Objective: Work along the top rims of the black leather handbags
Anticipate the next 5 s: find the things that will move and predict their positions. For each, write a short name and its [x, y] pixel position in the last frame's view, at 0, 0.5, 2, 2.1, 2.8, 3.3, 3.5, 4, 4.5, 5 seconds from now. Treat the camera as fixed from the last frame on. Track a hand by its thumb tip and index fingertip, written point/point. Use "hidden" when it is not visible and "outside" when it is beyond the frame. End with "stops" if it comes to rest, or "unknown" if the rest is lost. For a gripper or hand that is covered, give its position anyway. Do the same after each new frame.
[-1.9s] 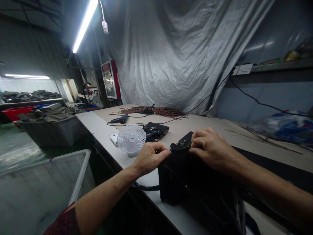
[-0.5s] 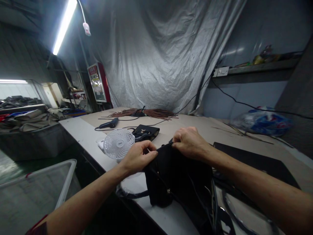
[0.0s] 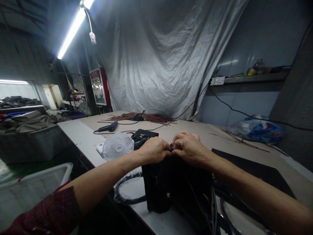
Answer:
black leather handbag: [177, 186] [176, 184] [174, 182] [175, 182] [177, 183] [177, 184] [177, 185] [178, 180] [184, 187] [190, 188]
left hand: [170, 153]/[167, 156] [170, 154]/[170, 154] [174, 147]/[171, 150] [174, 147]/[172, 150] [174, 149]/[173, 151] [175, 146]/[172, 150] [168, 142]/[166, 146] [157, 145]/[157, 144] [182, 159]/[187, 157] [177, 155]/[175, 155]
right hand: [175, 150]/[177, 155] [185, 149]/[187, 153] [179, 145]/[177, 148] [180, 145]/[178, 148] [183, 145]/[179, 147] [184, 146]/[180, 144] [191, 138]/[191, 138] [213, 185]/[212, 168] [216, 196]/[209, 185] [227, 181]/[215, 173]

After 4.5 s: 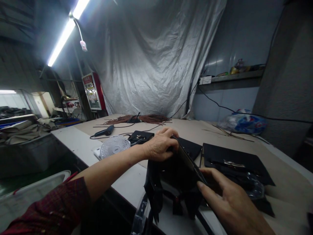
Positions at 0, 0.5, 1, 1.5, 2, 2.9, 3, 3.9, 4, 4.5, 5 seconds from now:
black leather handbag: [174, 178] [179, 178] [176, 177] [176, 178] [175, 177] [175, 175] [176, 175] [176, 175] [176, 175] [176, 176] [180, 182]
left hand: [172, 154]/[177, 152] [167, 151]/[166, 151] [168, 146]/[167, 146] [168, 145]/[165, 146] [168, 145]/[166, 146] [158, 145]/[158, 144] [159, 144]/[158, 145] [159, 143]/[157, 144] [159, 143]/[157, 144] [159, 143]/[157, 143] [150, 156]/[151, 143]
right hand: [198, 181]/[194, 174] [208, 168]/[200, 163] [203, 154]/[200, 149] [197, 153]/[196, 152] [189, 149]/[186, 146] [174, 145]/[174, 147] [174, 145]/[174, 147] [172, 146]/[170, 145] [171, 146]/[169, 145] [165, 145]/[163, 143] [168, 147]/[166, 148]

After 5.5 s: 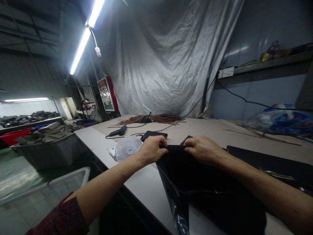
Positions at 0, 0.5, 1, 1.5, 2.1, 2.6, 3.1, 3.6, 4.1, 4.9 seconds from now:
left hand: [167, 151]/[167, 147] [166, 150]/[167, 147] [167, 149]/[168, 147] [163, 152]/[165, 146] [165, 149]/[167, 146] [165, 149]/[167, 146] [166, 152]/[169, 148] [166, 149]/[166, 149] [166, 149]/[166, 149] [175, 150]/[173, 150]
right hand: [186, 149]/[185, 152] [187, 149]/[185, 153] [187, 149]/[185, 153] [187, 149]/[186, 152] [174, 147]/[171, 147] [172, 147]/[171, 149] [174, 147]/[174, 149] [175, 146]/[171, 146] [180, 148]/[177, 150] [182, 148]/[182, 151]

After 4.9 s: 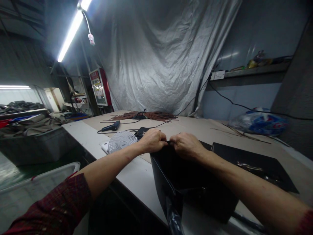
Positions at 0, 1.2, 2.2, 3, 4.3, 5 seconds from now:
black leather handbag: [191, 185] [181, 164] [188, 190] [189, 192] stops
left hand: [167, 145]/[165, 145] [145, 150]/[143, 145] [162, 163]/[161, 157] [164, 163]/[163, 157] [173, 156]/[174, 155] [176, 152]/[178, 152]

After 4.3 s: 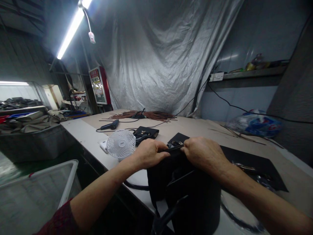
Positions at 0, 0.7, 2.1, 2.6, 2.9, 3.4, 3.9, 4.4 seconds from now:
black leather handbag: [184, 189] [185, 188] [185, 187] [171, 165] [171, 166] [184, 163] [186, 165] [188, 162]
left hand: [169, 154]/[171, 153] [172, 151]/[175, 151] [193, 152]/[190, 150] [162, 137]/[160, 139] [156, 139]/[156, 136] [170, 136]/[176, 131] [180, 135]/[176, 134] [177, 131]/[176, 133]
right hand: [184, 147]/[189, 152] [185, 147]/[188, 152] [199, 147]/[201, 150] [202, 150]/[205, 144] [193, 168]/[194, 150] [211, 154]/[208, 149] [212, 154]/[209, 150] [214, 148]/[211, 145]

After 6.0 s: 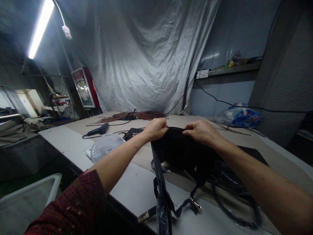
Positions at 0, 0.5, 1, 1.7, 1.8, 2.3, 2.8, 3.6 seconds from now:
black leather handbag: [181, 160] [181, 160] [189, 172] [192, 172] stops
left hand: [166, 128]/[165, 130] [168, 129]/[167, 131] [158, 146]/[160, 136] [164, 138]/[165, 136] [165, 138]/[166, 136] [166, 134]/[164, 136] [166, 137]/[168, 138] [163, 142]/[163, 142]
right hand: [184, 132]/[184, 134] [174, 131]/[174, 131] [183, 138]/[186, 143] [184, 138]/[188, 143] [184, 138]/[187, 143] [185, 138]/[188, 143] [185, 137]/[187, 142] [169, 136]/[168, 139]

